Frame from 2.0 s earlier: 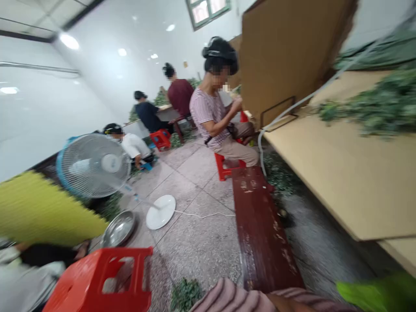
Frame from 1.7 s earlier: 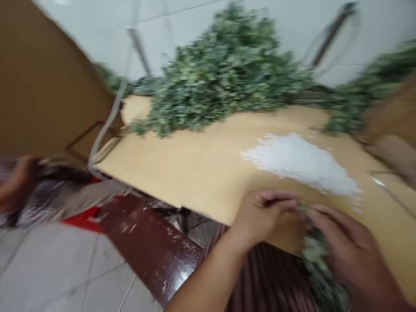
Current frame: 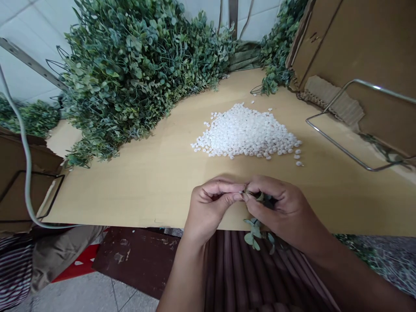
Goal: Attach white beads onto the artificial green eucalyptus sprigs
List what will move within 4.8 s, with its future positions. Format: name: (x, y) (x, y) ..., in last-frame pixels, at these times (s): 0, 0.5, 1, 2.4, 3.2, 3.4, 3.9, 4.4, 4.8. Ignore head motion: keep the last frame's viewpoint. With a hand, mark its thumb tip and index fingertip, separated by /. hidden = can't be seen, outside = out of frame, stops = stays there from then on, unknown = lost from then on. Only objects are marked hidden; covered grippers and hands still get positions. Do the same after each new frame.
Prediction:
green eucalyptus sprig: (259, 221) (263, 208) (279, 218) (279, 209) (275, 212) (276, 213) (278, 213) (282, 215) (281, 216)
small white bead: (240, 192) (252, 172) (271, 193) (278, 177) (268, 189) (269, 188) (271, 187) (287, 190) (287, 190)
small white bead: hidden hidden hidden (246, 179) (244, 182) (244, 181) (249, 182) (253, 184) (254, 185)
left hand: (249, 194)/(247, 190) (257, 231)/(247, 197) (253, 197)/(259, 198) (259, 184)/(250, 178) (250, 183)/(251, 178) (247, 181)/(250, 177) (253, 180)/(255, 178) (258, 181)/(257, 179) (262, 184)/(261, 183)
right hand: (249, 196)/(255, 208) (254, 180)/(256, 188) (255, 203)/(266, 216) (259, 182)/(257, 191) (259, 189)/(256, 193) (258, 188)/(256, 194) (258, 186)/(255, 193) (263, 187)/(259, 192) (262, 187)/(261, 195)

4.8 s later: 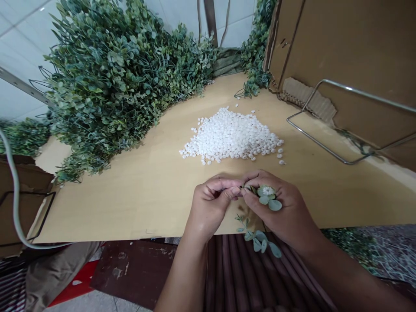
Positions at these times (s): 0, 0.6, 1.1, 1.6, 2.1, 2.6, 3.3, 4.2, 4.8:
green eucalyptus sprig: (264, 217) (269, 206) (247, 215) (250, 219) (248, 219) (251, 220) stops
small white bead: (268, 191) (287, 181) hidden hidden hidden hidden hidden hidden hidden
small white bead: (239, 188) (250, 173) hidden hidden hidden hidden hidden hidden hidden
left hand: (245, 186)/(245, 185) (247, 221)/(254, 216) (247, 208)/(252, 209) (222, 181)/(223, 177) (200, 159)/(205, 160) (227, 177)/(224, 175) (229, 186)/(225, 181) (235, 187)/(231, 181) (234, 189)/(232, 183)
right hand: (246, 190)/(245, 198) (252, 181)/(253, 187) (253, 194)/(247, 188) (238, 193)/(237, 203) (235, 193)/(235, 202) (239, 191)/(241, 202) (237, 186)/(237, 191) (241, 186)/(240, 190) (242, 187)/(240, 190)

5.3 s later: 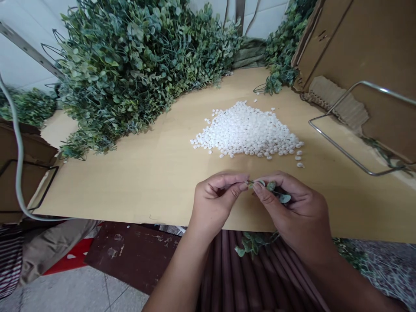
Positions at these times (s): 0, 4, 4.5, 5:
green eucalyptus sprig: (272, 85) (280, 73) (258, 61) (289, 102)
left hand: (249, 185)/(249, 177) (264, 95)/(268, 89) (253, 73)/(254, 73) (269, 131)/(270, 120)

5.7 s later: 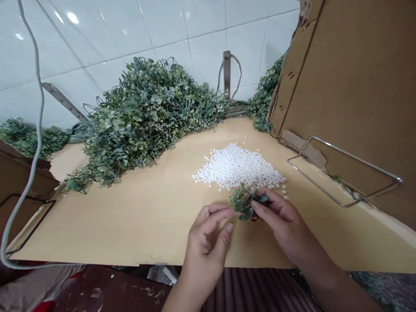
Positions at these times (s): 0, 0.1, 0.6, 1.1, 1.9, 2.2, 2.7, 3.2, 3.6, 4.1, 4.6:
green eucalyptus sprig: (246, 203) (245, 208) (251, 217) (254, 229) (250, 240) (253, 242) (256, 245) (255, 246) (254, 246) stops
small white bead: hidden hidden hidden hidden (233, 209) (235, 210) (236, 212) (239, 214) stops
left hand: (231, 223)/(238, 213) (224, 216)/(228, 205) (237, 220)/(239, 215) (207, 186)/(214, 188) (240, 211)/(235, 205) (241, 212)/(236, 206) (243, 212)/(239, 207) (246, 213)/(241, 210) (249, 215)/(242, 213) (247, 213)/(242, 213) (246, 210)/(243, 209)
right hand: (248, 201)/(249, 203) (248, 203)/(248, 203) (252, 203)/(247, 212) (246, 209)/(247, 217) (239, 212)/(244, 228) (240, 211)/(243, 229) (243, 214)/(243, 228) (243, 214)/(242, 229) (242, 215)/(242, 228) (242, 213)/(242, 225) (242, 217)/(251, 231)

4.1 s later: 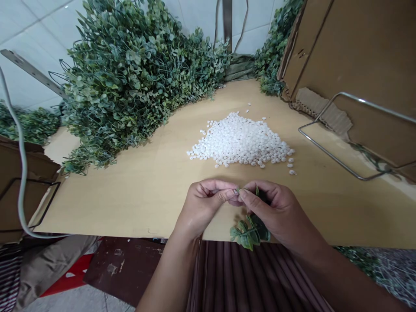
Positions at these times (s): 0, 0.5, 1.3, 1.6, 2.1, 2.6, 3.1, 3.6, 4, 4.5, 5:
green eucalyptus sprig: (250, 225) (250, 228) (252, 208) (243, 203) (248, 213) (259, 204) (257, 200) (253, 204) (252, 206) (253, 208) (255, 210)
small white bead: (235, 192) (236, 191) (248, 174) (248, 176) hidden hidden hidden hidden hidden hidden hidden
left hand: (244, 190)/(238, 190) (243, 188)/(239, 186) (240, 224)/(243, 208) (232, 201)/(226, 202) (234, 201)/(237, 201) (215, 170)/(220, 167) (233, 177)/(235, 176) (246, 192)/(240, 187) (247, 197)/(236, 189) (250, 199)/(239, 192) (248, 197)/(242, 193)
right hand: (238, 191)/(238, 203) (238, 195)/(247, 209) (249, 179)/(250, 188) (257, 193)/(258, 176) (243, 211)/(242, 216) (252, 195)/(247, 203) (251, 193)/(247, 198) (246, 194)/(242, 202) (247, 196)/(248, 205) (248, 196)/(247, 206) (248, 197)/(244, 209)

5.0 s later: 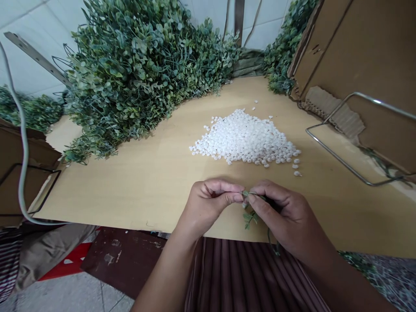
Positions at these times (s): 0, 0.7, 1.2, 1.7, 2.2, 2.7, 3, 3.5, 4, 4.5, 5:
green eucalyptus sprig: (257, 209) (256, 211) (255, 210) (258, 204) (259, 211) (264, 206) (258, 216) (266, 225) (270, 226) stops
small white bead: (242, 193) (242, 194) (243, 193) (251, 183) (256, 198) (263, 191) (248, 207) (258, 220) (263, 224) stops
left hand: (251, 196)/(244, 191) (244, 194)/(245, 194) (246, 195)/(246, 194) (245, 205)/(243, 191) (234, 198)/(241, 202) (230, 167)/(236, 166) (223, 161)/(230, 162) (218, 159)/(224, 156) (217, 156)/(219, 157) (217, 156)/(223, 155) (236, 189)/(235, 185)
right hand: (250, 195)/(246, 207) (249, 195)/(246, 207) (249, 197)/(246, 207) (251, 188)/(250, 198) (249, 206)/(246, 208) (256, 197)/(252, 202) (247, 208)/(243, 211) (258, 217)/(249, 222) (261, 222)/(255, 229) (260, 228)/(256, 235) (254, 227)/(253, 231)

